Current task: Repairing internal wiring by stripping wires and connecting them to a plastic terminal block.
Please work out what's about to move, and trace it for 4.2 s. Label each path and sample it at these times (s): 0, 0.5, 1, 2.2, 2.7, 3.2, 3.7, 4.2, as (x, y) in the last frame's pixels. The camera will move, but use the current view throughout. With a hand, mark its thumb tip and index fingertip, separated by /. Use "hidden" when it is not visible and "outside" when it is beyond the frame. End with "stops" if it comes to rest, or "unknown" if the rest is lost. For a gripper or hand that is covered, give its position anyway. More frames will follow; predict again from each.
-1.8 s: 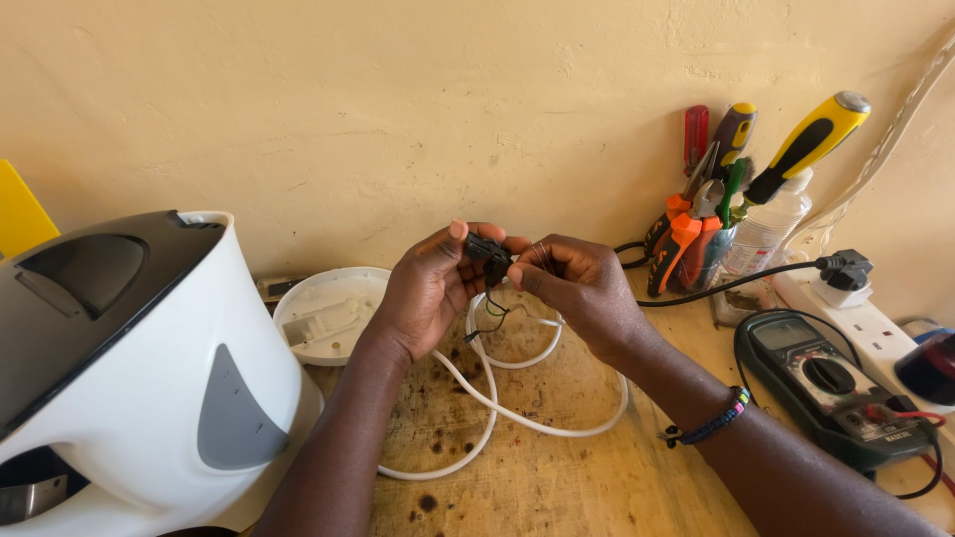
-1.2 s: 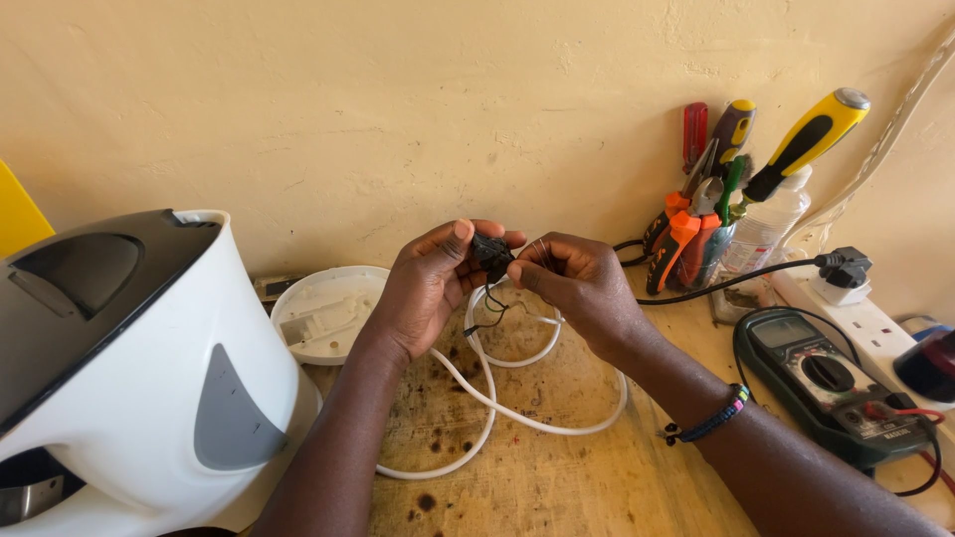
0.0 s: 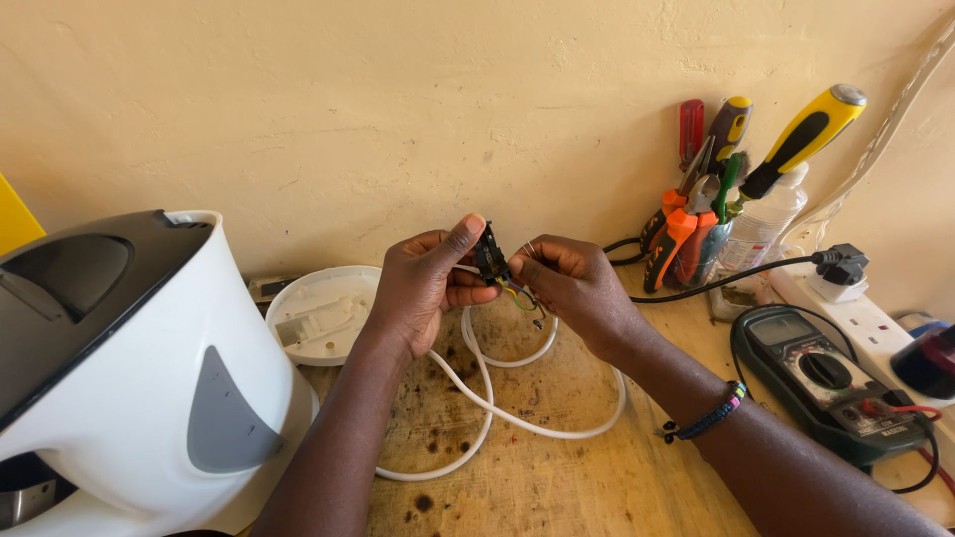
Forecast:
black plastic terminal block: (489, 257) (489, 258) (482, 256) (492, 264) (502, 270) (505, 268) (504, 252) (504, 249)
thin metal tweezers: (531, 251) hidden hidden hidden hidden hidden (554, 278) (550, 281)
left hand: (479, 219)/(483, 252) (484, 221)/(480, 256) (479, 220)/(473, 254) (492, 231)/(484, 253) (501, 244)/(496, 246) (501, 247)/(501, 241) (518, 274)/(503, 225) (507, 259)/(496, 227)
right hand: (513, 261)/(514, 277) (514, 263)/(510, 282) (498, 280)/(494, 273) (521, 267)/(504, 275) (521, 270)/(504, 274) (525, 263)/(507, 258) (534, 251)/(520, 233) (523, 262)/(511, 238)

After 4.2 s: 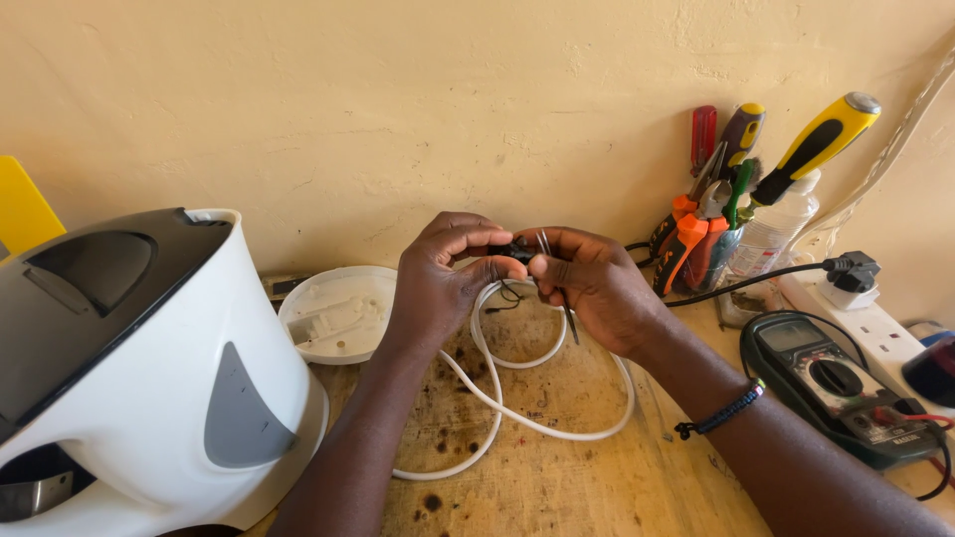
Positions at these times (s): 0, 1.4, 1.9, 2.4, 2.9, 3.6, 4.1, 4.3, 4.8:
thin metal tweezers: (560, 285) (566, 287) (565, 284) (563, 302) (575, 299) (555, 267) (547, 269) (548, 265) (560, 269)
left hand: (518, 262)/(507, 230) (506, 247)/(505, 220) (539, 280)/(510, 200) (536, 295)/(529, 216) (530, 283)/(507, 219) (524, 274)/(502, 210) (527, 277)/(504, 214) (525, 276)/(505, 216) (540, 300)/(529, 242)
right hand: (534, 265)/(521, 241) (539, 242)/(529, 249) (540, 247)/(522, 235) (548, 253)/(528, 237) (548, 258)/(534, 235) (530, 270)/(538, 264) (536, 272)/(535, 262) stops

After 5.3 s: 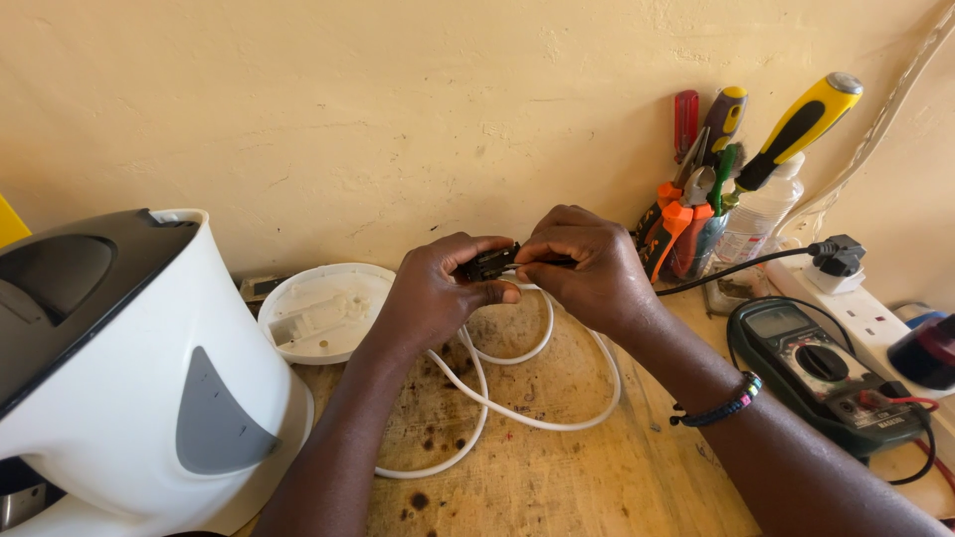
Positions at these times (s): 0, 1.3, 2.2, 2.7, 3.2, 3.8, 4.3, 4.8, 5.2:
black plastic terminal block: (489, 264) (489, 264) (488, 266) (489, 266) (490, 266) (485, 260) (478, 248) (478, 248) (484, 258)
left hand: (524, 293)/(514, 239) (521, 290)/(513, 245) (515, 292)/(512, 247) (512, 292)/(511, 244) (512, 292)/(511, 244) (510, 289)/(507, 234) (503, 279)/(499, 217) (503, 277)/(498, 216) (514, 284)/(508, 228)

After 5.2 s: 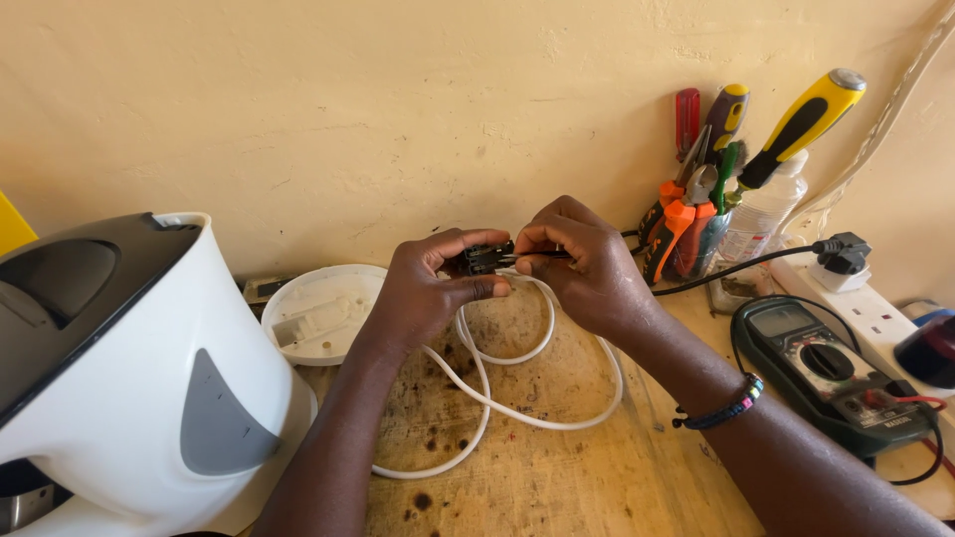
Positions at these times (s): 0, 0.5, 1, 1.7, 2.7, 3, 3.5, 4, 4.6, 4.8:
black plastic terminal block: (485, 260) (484, 260) (487, 260) (510, 288) hidden hidden hidden (478, 246) (461, 246) (465, 251)
thin metal tweezers: (542, 255) (541, 257) (530, 253) hidden (493, 217) (494, 209) (423, 227) (467, 237) (515, 247) (515, 251)
round white kettle base: (328, 313) (328, 313) (328, 313) (328, 313) (375, 254) (379, 254) (364, 277) (326, 313) stops
left hand: (515, 285)/(509, 229) (517, 288)/(512, 238) (517, 284)/(509, 232) (540, 298)/(532, 266) (522, 324)/(527, 282) (518, 321)/(519, 276) (521, 316)/(519, 275) (498, 268)/(486, 225) (493, 258)/(478, 216) (497, 262)/(486, 226)
right hand: (515, 257)/(515, 252) (513, 260)/(517, 257) (516, 259)/(513, 254) (476, 248)/(482, 237) (436, 224)/(420, 235) (432, 220)/(416, 220) (406, 247)/(397, 235) (472, 147)/(449, 157) (511, 249)/(506, 241) (504, 255)/(507, 243)

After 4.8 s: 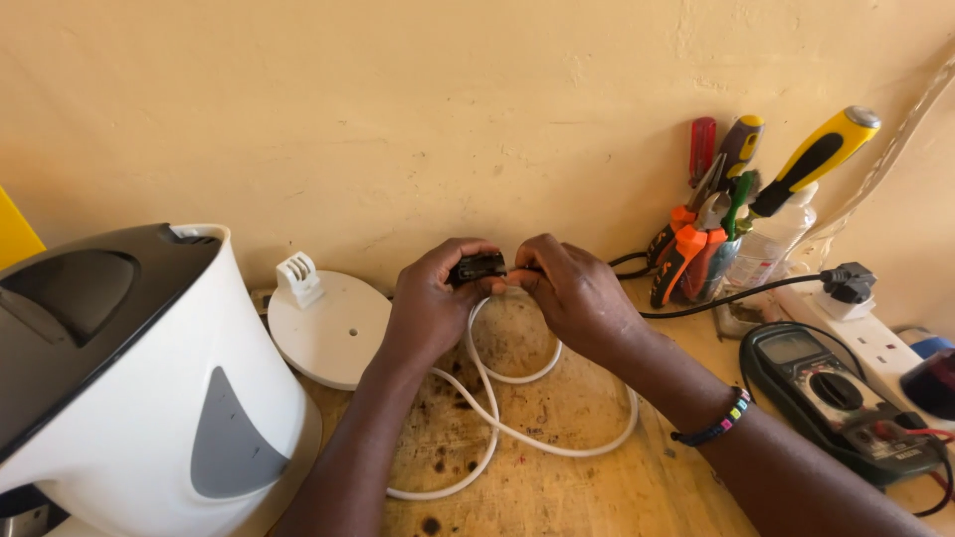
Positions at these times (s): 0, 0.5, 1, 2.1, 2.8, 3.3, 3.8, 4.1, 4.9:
thin metal tweezers: (527, 270) (520, 278) (513, 277) (519, 277) (536, 270) (534, 275) (523, 274) (517, 265) (568, 235)
left hand: (509, 280)/(498, 243) (512, 290)/(508, 250) (522, 292)/(511, 256) (524, 293)/(511, 258) (505, 280)/(482, 243) (509, 281)/(489, 249) (467, 241)/(486, 249) (465, 241)/(497, 248) (446, 237)/(483, 224)
right hand: (516, 274)/(519, 261) (513, 280)/(522, 275) (516, 276)/(522, 280) (520, 276)/(520, 281) (524, 271)/(528, 264) (529, 277)/(527, 268) (520, 273)/(517, 269) (526, 262)/(514, 262) (543, 242)/(522, 224)

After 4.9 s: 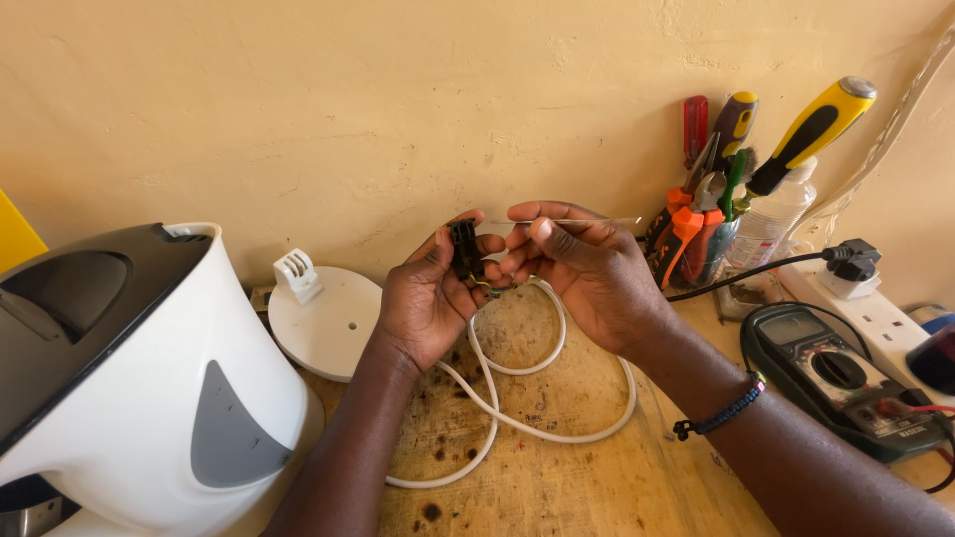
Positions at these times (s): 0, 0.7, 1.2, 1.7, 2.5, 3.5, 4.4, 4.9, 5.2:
black plastic terminal block: (466, 251) (477, 256) (470, 252) (448, 238) (451, 240) (466, 241) (476, 253) (484, 273) (488, 286)
thin metal tweezers: (560, 222) (548, 261) (551, 262) (558, 260) (502, 247) (497, 250) (509, 255) (522, 266) (528, 274)
left hand: (440, 228)/(477, 215) (454, 236)/(491, 226) (447, 233)/(489, 224) (421, 221)/(466, 215) (429, 222)/(453, 211) (451, 225)/(462, 214) (464, 235)/(475, 228) (485, 247)/(494, 245) (493, 261)/(505, 261)
right hand: (535, 230)/(514, 212) (499, 258)/(493, 250) (509, 257)/(506, 252) (518, 248)/(516, 233) (518, 258)/(505, 241) (523, 256)/(505, 255) (544, 258)/(528, 266) (550, 259)/(542, 271) (554, 268)/(552, 277)

